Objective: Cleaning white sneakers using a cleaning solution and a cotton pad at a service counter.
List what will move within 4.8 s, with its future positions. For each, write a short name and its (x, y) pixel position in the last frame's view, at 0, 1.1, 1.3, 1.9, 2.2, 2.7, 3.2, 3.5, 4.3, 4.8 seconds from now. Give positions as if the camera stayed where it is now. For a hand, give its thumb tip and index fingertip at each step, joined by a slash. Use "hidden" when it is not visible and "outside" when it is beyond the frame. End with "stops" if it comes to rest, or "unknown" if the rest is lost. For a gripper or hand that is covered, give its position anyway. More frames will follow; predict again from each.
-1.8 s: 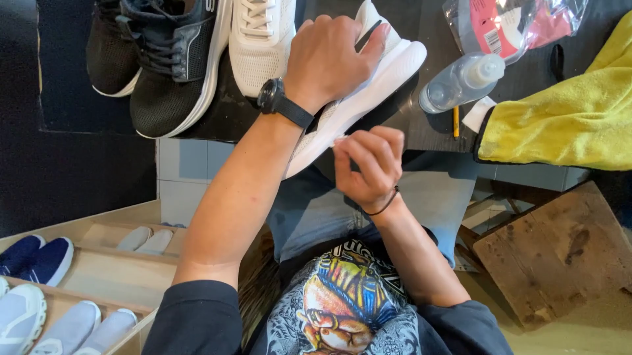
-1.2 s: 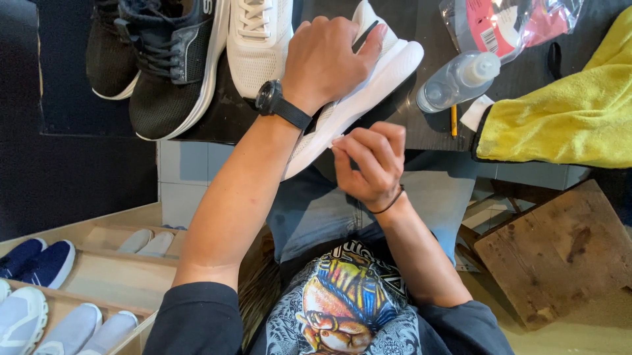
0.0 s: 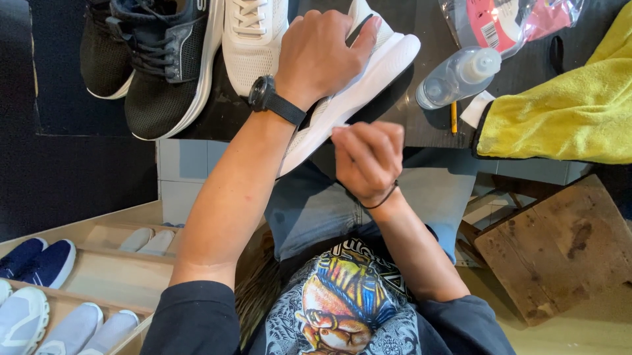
small white cotton pad: (341, 126) (350, 114) (368, 102) (357, 108) (352, 112) (343, 117) hidden hidden (368, 107) (368, 108)
right hand: (338, 129)/(337, 129) (348, 118)/(349, 122) (360, 109)/(362, 112) (347, 116)/(347, 120) (332, 136)/(330, 138) (349, 114)/(349, 114) (311, 147)/(313, 151) (306, 161)/(304, 164) (364, 113)/(368, 111) (369, 112)/(370, 115)

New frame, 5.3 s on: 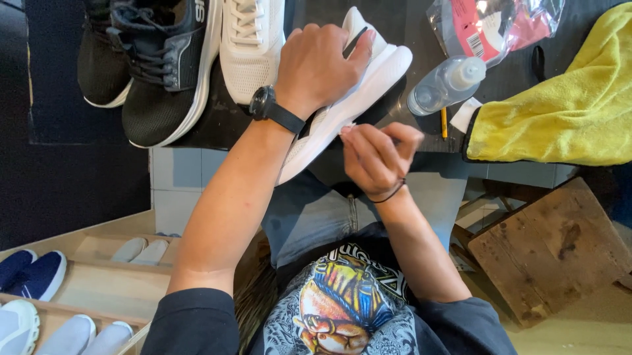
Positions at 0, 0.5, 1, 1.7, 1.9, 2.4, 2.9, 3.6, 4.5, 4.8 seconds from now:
small white cotton pad: (349, 125) (349, 126) (356, 119) (368, 113) (356, 120) (369, 110) (365, 113) (337, 138) (331, 146) (331, 146)
right hand: (346, 133)/(347, 132) (346, 133)/(348, 132) (354, 124)/(355, 124) (366, 116)/(369, 118) (354, 123)/(357, 124) (365, 113)/(366, 118) (365, 119)/(363, 117) (335, 142)/(335, 140) (327, 152)/(329, 149) (328, 151)/(330, 149)

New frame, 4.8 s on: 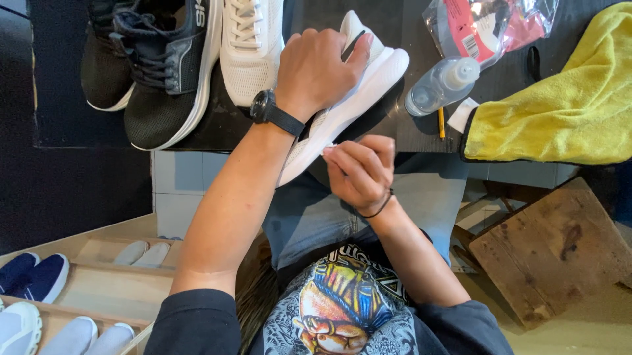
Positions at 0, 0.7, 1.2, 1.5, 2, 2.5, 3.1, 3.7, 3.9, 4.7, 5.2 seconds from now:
white Reebok sneaker: (348, 101) (346, 100) (346, 102) (347, 101) (348, 110) (354, 208) (383, 211) (394, 211) (402, 216) (405, 215) (406, 219)
small white cotton pad: (329, 147) (328, 145) (366, 110) (362, 112) (405, 141) (425, 171) (444, 166) (433, 192) (439, 203) (424, 214) (452, 209)
left hand: (366, 38)/(328, 71) (364, 38)/(326, 70) (365, 38)/(326, 68) (366, 38)/(326, 70) (376, 47)/(337, 83) (343, 214)/(332, 222) (400, 276)/(366, 163) (414, 251)/(396, 182) (424, 251)/(403, 187) (428, 251)/(415, 190) (425, 252)/(417, 193)
right hand: (326, 151)/(328, 150) (332, 149)/(328, 147) (363, 113)/(364, 118) (358, 115)/(364, 121) (420, 143)/(418, 137) (423, 178)/(424, 161) (445, 170)/(437, 165) (435, 195)/(435, 191) (441, 215)/(437, 203) (423, 223)/(423, 225) (428, 215)/(426, 220)

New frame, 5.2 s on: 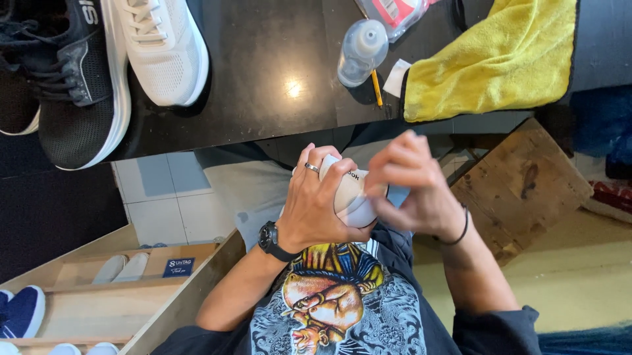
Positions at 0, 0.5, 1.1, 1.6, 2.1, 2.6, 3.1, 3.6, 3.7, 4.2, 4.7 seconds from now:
white Reebok sneaker: (352, 194) (372, 196) (359, 207) (361, 199) (370, 187) (368, 178) (359, 166) (365, 167) (363, 163) (361, 164) (358, 165)
small white cotton pad: (389, 179) (416, 168) hidden hidden hidden hidden hidden hidden hidden hidden (385, 165)
left hand: (375, 224)/(357, 168) (387, 234)/(372, 167) (373, 238)/(360, 188) (377, 229)/(364, 177) (385, 216)/(375, 166) (384, 210)/(372, 156) (381, 197)/(363, 144) (389, 196)/(372, 145) (389, 193)/(372, 145) (380, 194)/(363, 142) (376, 194)/(357, 142)
right hand: (367, 188)/(367, 193) (419, 167)/(420, 166) (383, 202)/(383, 207) (383, 195)/(383, 198) (392, 189)/(393, 197) (382, 195)/(381, 202) (364, 183)/(364, 190) (378, 168)/(385, 173) (366, 180)/(377, 181) (376, 179)/(375, 183) (387, 166)/(387, 170)

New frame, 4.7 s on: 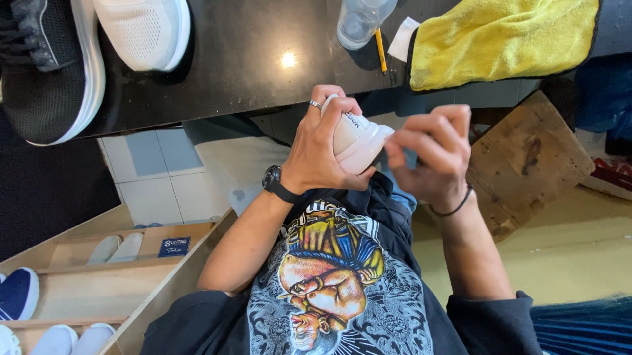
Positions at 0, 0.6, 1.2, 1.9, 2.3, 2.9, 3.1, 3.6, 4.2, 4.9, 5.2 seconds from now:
white Reebok sneaker: (357, 138) (355, 149) (358, 157) (356, 160) (317, 150) (302, 141) (304, 140) (301, 138) (302, 159) (298, 164) (291, 160)
small white cotton pad: (387, 138) (388, 133) hidden hidden (405, 101) (389, 24) outside outside outside outside (361, 55)
clear plastic solution bottle: (362, 20) (362, 20) (362, 20) (362, 20) (362, 20) (362, 20) (362, 20) (354, 7) (421, 36) outside (354, 10)
left hand: (376, 170)/(357, 113) (371, 179)/(356, 121) (378, 191)/(364, 131) (377, 191)/(363, 133) (344, 181)/(307, 116) (333, 174)/(286, 106) (328, 173)/(287, 106) (325, 171)/(283, 107) (330, 192)/(287, 131) (324, 195)/(288, 138) (324, 194)/(282, 134)
right hand: (390, 139)/(389, 143) (392, 134)/(388, 140) (384, 142)/(378, 150) (376, 158)/(373, 161) (417, 96)/(439, 78) (404, 23)/(404, 14) outside (365, 9)/outside (461, 27)/(439, 10) (341, 17)/outside outside

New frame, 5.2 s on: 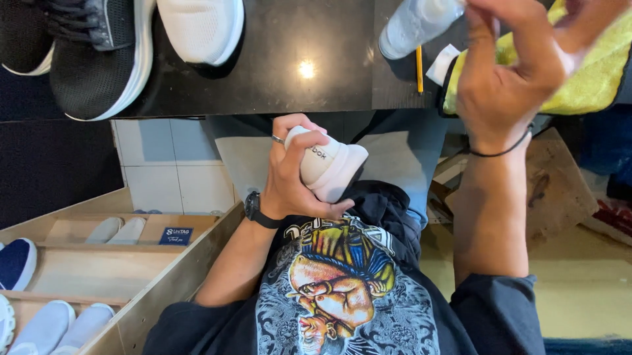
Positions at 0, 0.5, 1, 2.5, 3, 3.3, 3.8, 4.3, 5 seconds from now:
white Reebok sneaker: (329, 166) (338, 181) (340, 183) (356, 169) (358, 166) (358, 166) (359, 164) (357, 179) (353, 203)
small white cotton pad: (413, 76) (370, 164) hidden hidden hidden (389, 171) (384, 180) (380, 189) (380, 190)
left hand: (355, 202)/(325, 140) (357, 212)/(332, 162) (360, 213)/(337, 163) (375, 203)/(358, 149) (376, 200)/(360, 144) (376, 197)/(360, 143) (379, 196)/(363, 141) (372, 211)/(359, 159) (368, 234)/(356, 186)
right hand: (477, 5)/outside (375, 168)/(376, 167) (370, 183)/(371, 182) (389, 179)/(385, 182) (379, 199)/(372, 198) (392, 176)/(391, 178) (403, 182)/(390, 179) (382, 193)/(381, 191) (385, 189)/(381, 192)

